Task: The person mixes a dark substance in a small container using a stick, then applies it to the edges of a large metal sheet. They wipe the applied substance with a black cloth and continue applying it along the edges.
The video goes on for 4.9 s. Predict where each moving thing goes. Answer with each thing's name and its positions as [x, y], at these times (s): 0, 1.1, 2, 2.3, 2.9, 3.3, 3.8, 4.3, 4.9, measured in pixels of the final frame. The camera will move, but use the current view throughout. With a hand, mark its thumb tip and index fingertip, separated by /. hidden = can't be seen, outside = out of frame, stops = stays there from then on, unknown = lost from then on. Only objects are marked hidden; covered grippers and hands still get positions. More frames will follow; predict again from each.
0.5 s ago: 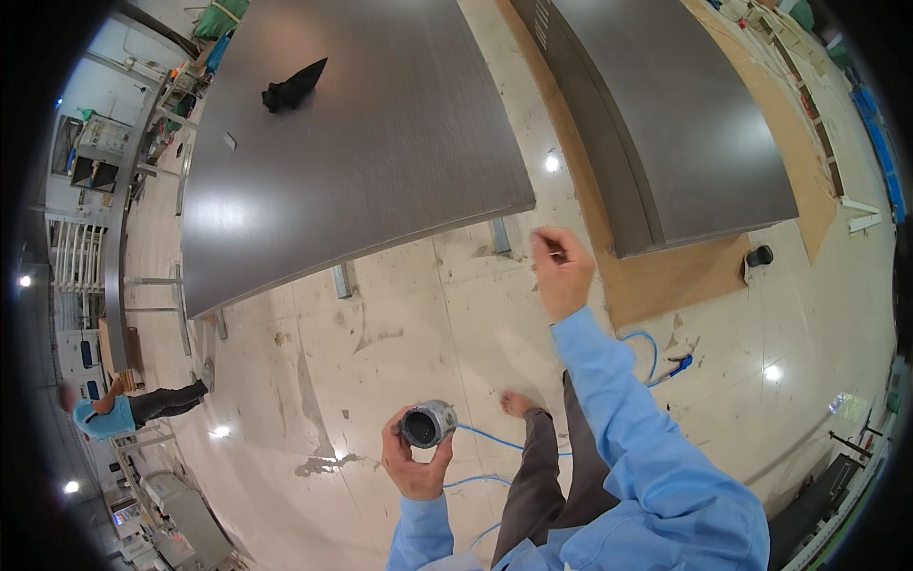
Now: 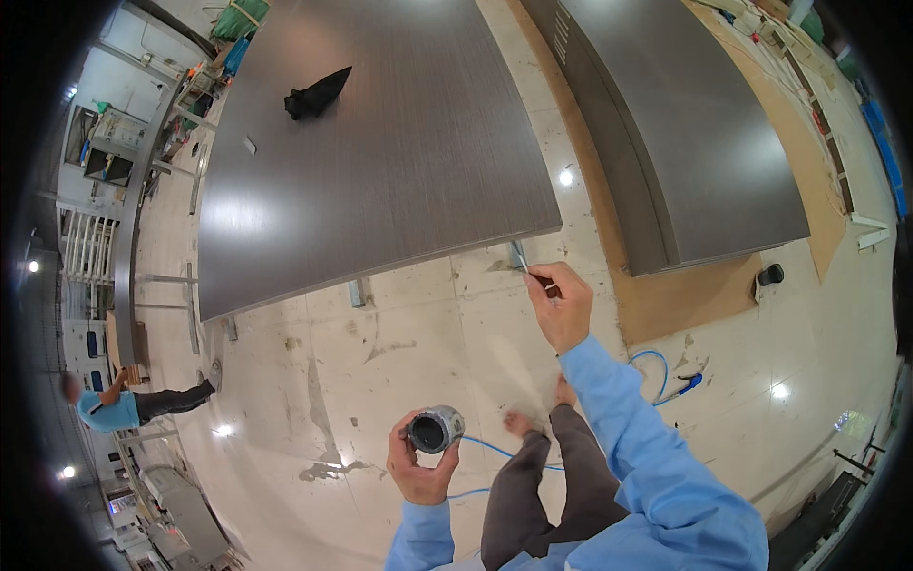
small gray can of dark paint: [434, 430] [366, 418] [371, 420] [368, 423] [366, 422] [361, 419] [348, 420] [341, 419] [340, 419]
thin white applicator stick: [524, 263] [565, 244] [526, 272] [537, 269] [543, 266] [499, 283] [526, 281] [478, 286] [476, 287]
left hand: [456, 442]/[418, 415] [380, 434]/[356, 399] [387, 438]/[361, 403] [385, 439]/[357, 406] [383, 438]/[357, 404] [377, 435]/[352, 402] [363, 436]/[338, 404] [355, 434]/[330, 404] [355, 434]/[330, 403]
right hand: [535, 275]/[538, 269] [557, 257]/[562, 255] [517, 267]/[520, 265] [529, 264]/[531, 260] [541, 262]/[543, 256] [503, 276]/[504, 272] [513, 275]/[517, 272] [483, 283]/[484, 277] [473, 283]/[473, 278]

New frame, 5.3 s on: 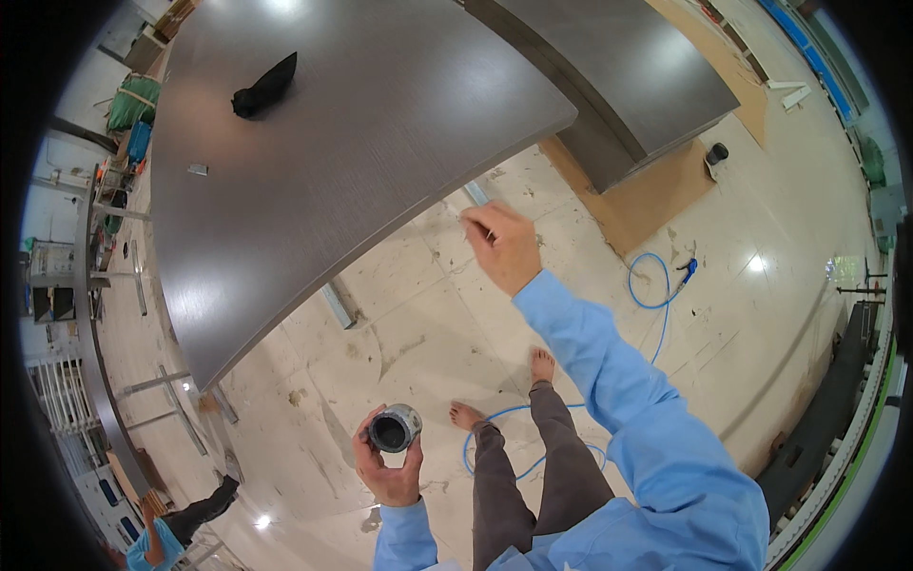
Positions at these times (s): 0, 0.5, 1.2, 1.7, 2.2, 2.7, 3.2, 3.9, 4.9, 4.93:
small gray can of dark paint: [394, 428] [391, 429] [393, 435] [376, 442] [358, 441] [341, 448] [338, 455] [332, 460] [335, 444] [334, 444]
thin white applicator stick: [468, 220] [554, 154] [436, 248] [463, 213] [442, 236] [435, 233] [358, 293] [358, 281] [584, 161] [598, 157]
left hand: [417, 437]/[376, 415] [414, 438]/[372, 417] [417, 442]/[375, 422] [398, 449]/[359, 430] [380, 449]/[343, 430] [362, 455]/[325, 437] [358, 463]/[322, 445] [351, 466]/[316, 450] [356, 452]/[322, 433] [354, 452]/[320, 434]
right hand: [484, 213]/[483, 205] [557, 161]/[558, 157] [439, 247]/[438, 242] [453, 230]/[453, 223] [457, 232]/[454, 226] [419, 252]/[419, 246] [369, 288]/[368, 284] [380, 280]/[374, 274] [550, 180]/[548, 174] [573, 171]/[570, 166]

